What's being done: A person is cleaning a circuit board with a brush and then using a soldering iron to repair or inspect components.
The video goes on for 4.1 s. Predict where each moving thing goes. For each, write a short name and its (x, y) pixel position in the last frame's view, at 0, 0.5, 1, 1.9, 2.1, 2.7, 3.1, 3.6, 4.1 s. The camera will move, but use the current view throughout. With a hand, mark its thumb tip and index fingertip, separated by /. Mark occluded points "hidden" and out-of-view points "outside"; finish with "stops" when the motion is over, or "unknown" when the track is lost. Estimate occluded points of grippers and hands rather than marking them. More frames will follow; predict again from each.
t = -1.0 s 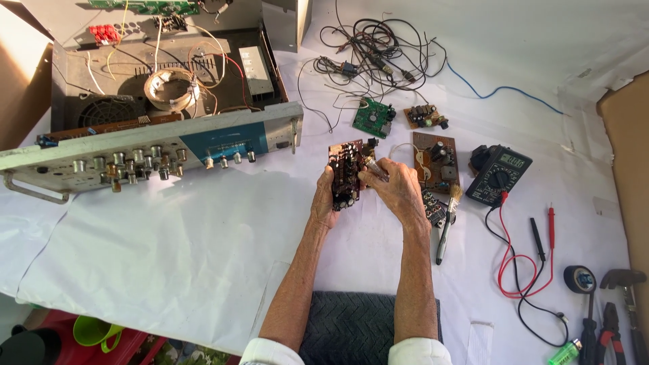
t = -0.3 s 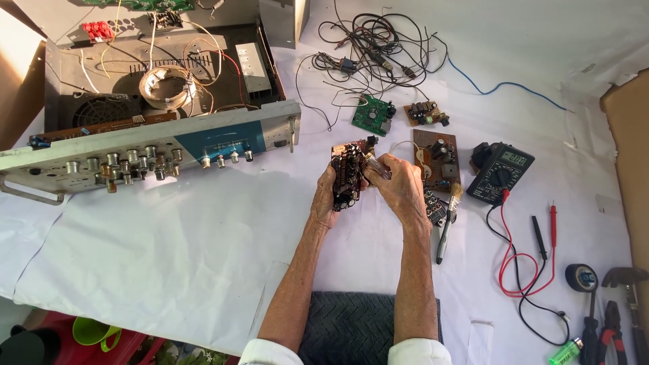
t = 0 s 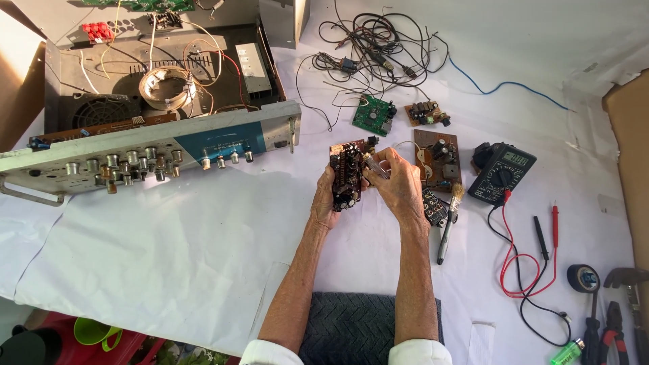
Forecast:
small metallic-handled brush: (375, 167) (373, 169) (371, 162) (367, 161) (367, 158) (387, 158) (437, 150) (400, 160) hidden
right hand: (366, 174)/(375, 165) (362, 174)/(367, 157) (363, 171)/(367, 157) (362, 170)/(364, 159) (363, 170)/(364, 160) (373, 161)/(382, 159) (420, 147)/(419, 145) (393, 158)/(387, 161) (387, 330)/(365, 352)

